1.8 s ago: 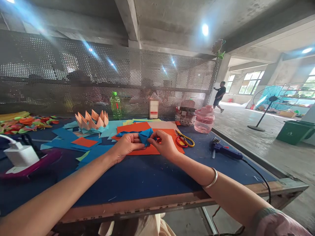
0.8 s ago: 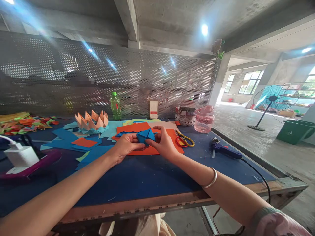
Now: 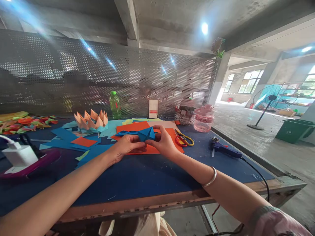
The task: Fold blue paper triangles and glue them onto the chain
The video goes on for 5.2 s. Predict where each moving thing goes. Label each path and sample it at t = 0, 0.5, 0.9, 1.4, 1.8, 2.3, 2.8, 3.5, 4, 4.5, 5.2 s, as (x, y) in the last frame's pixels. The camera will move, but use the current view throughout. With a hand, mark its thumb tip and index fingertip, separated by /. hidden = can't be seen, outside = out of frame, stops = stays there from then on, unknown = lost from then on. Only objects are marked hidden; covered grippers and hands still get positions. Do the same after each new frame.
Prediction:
left hand: (149, 144)/(148, 143) (149, 141)/(145, 145) (148, 141)/(146, 144) (147, 137)/(144, 140) (146, 139)/(144, 137) (147, 141)/(145, 137) (146, 140)/(144, 139) stops
right hand: (146, 142)/(151, 130) (147, 140)/(153, 130) (146, 142)/(152, 129) (147, 139)/(151, 129) (149, 136)/(155, 133) (146, 142)/(147, 136) (148, 140)/(148, 138) (148, 141)/(143, 139) (148, 141)/(143, 138) (148, 143)/(142, 141) (148, 144)/(143, 144)

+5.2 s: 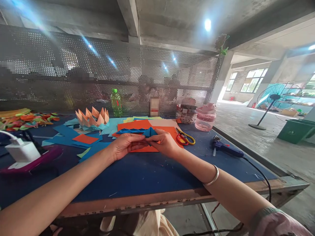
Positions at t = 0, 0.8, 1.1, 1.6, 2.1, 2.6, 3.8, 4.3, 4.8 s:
right hand: (149, 142)/(143, 142) (150, 131)/(151, 132) (146, 138)/(148, 141) (147, 141)/(150, 143) (147, 141)/(150, 144) (145, 142)/(148, 144) (149, 138)/(149, 139) (148, 141)/(147, 140) (152, 124)/(150, 131)

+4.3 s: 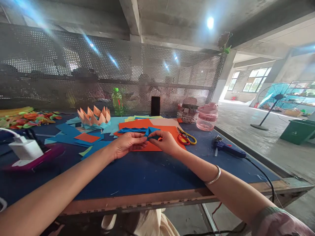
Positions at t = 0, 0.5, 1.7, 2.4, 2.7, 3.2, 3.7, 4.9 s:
folded blue origami paper piece: (151, 132) (147, 130) (145, 126) (145, 127) (145, 128) (148, 128) (145, 128) (151, 132)
left hand: (150, 140)/(148, 139) (147, 137)/(142, 137) (142, 130)/(142, 136) (143, 130)/(142, 136) (143, 130)/(141, 136) (145, 133)/(143, 139) (144, 133)/(142, 135) (147, 140)/(151, 138)
right hand: (150, 140)/(148, 140) (154, 123)/(151, 130) (152, 108)/(156, 108) (157, 109)/(159, 108) unknown

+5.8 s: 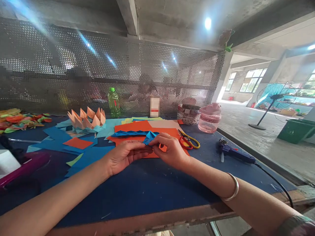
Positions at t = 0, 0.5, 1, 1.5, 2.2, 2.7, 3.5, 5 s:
left hand: (145, 145)/(150, 144) (148, 143)/(151, 143) (149, 147)/(151, 145) (147, 146)/(151, 145) (144, 145)/(149, 146) (143, 145)/(148, 145) (145, 138)/(144, 140) (150, 142)/(147, 145)
right hand: (156, 146)/(149, 147) (154, 146)/(150, 144) (153, 146)/(151, 146) (153, 144)/(148, 145) (154, 145)/(147, 146) (152, 148)/(145, 150) (156, 141)/(157, 135) (149, 145)/(151, 150)

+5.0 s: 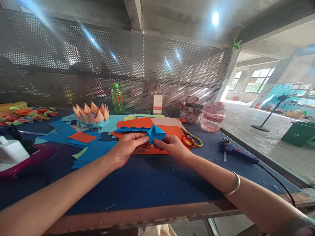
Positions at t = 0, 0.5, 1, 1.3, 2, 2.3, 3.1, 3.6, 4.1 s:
left hand: (154, 138)/(150, 141) (154, 140)/(151, 141) (153, 139)/(150, 140) (155, 137)/(147, 140) (154, 143)/(153, 140) (153, 143)/(150, 140) (155, 144)/(154, 141) (153, 143)/(152, 143) (152, 141)/(153, 140)
right hand: (152, 141)/(154, 146) (152, 142)/(153, 146) (156, 139)/(158, 131) (154, 141)/(159, 126) (158, 137)/(154, 136) (157, 139)/(154, 137) (152, 147)/(155, 146) (155, 143)/(152, 141) (156, 141)/(151, 141)

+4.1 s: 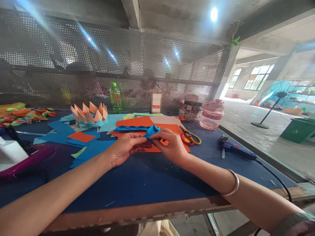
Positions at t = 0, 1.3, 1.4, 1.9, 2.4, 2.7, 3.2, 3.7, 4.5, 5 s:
right hand: (155, 140)/(149, 140) (155, 143)/(148, 145) (157, 142)/(149, 145) (150, 138)/(152, 143) (150, 141)/(158, 145) (152, 136)/(153, 140) (154, 136)/(156, 133) (153, 140)/(150, 134) (152, 140)/(155, 142) (153, 141)/(153, 140)

